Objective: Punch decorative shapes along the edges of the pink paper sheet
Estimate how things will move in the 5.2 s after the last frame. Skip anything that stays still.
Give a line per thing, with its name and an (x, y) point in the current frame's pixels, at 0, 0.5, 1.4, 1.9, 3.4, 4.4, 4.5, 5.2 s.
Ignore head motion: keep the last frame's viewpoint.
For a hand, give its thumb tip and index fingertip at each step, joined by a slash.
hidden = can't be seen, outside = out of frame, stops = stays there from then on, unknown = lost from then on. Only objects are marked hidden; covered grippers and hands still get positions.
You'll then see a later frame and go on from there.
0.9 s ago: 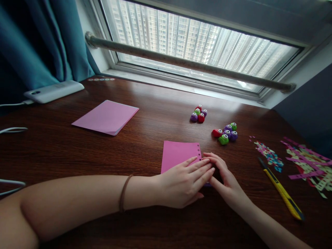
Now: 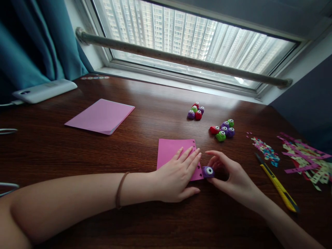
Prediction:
pink paper sheet with punched edge: (177, 159) (177, 159) (177, 159) (177, 159) (182, 174) stops
purple craft punch: (208, 172) (221, 145) (226, 143) stops
purple craft punch: (190, 114) (190, 114) (190, 114) (190, 114) (190, 114) (190, 114) (189, 115) (212, 147)
tiny pink paper cutout: hidden (204, 171) (204, 172) (210, 165) hidden hidden hidden hidden
right hand: (211, 177)/(206, 155) (219, 148)/(223, 140) (206, 172)/(206, 172) (212, 164)/(214, 167) (222, 151)/(214, 147) (196, 121)/(192, 112) (193, 118)/(188, 109) (212, 150)/(212, 143)

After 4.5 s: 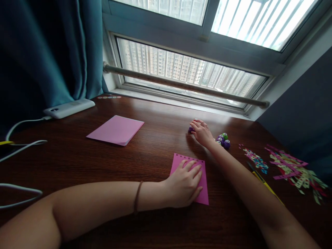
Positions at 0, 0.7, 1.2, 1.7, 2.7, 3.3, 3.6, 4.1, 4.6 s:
purple craft punch: (191, 129) (211, 155) (211, 160) (211, 163) (206, 164) stops
left hand: (203, 189)/(204, 173) (199, 176)/(197, 156) (198, 177)/(197, 158) (198, 176)/(198, 157) (198, 176)/(198, 158) (199, 177)/(198, 159) (200, 177)/(199, 160) (203, 184)/(203, 181) (202, 183)/(192, 188)
right hand: (194, 131)/(190, 124) (212, 158)/(211, 151) (212, 163)/(210, 156) (211, 166)/(208, 159) (208, 169)/(207, 159) (208, 169)/(205, 159) (207, 170)/(206, 158) (220, 153)/(217, 160) (219, 154)/(219, 165)

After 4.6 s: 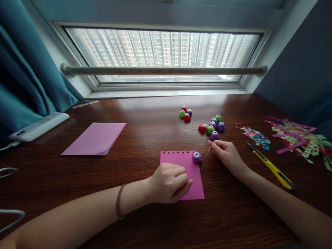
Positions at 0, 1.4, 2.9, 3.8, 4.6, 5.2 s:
left hand: (190, 181)/(180, 188) (192, 187)/(181, 191) stops
right hand: (209, 143)/(212, 154) (202, 153)/(203, 155) stops

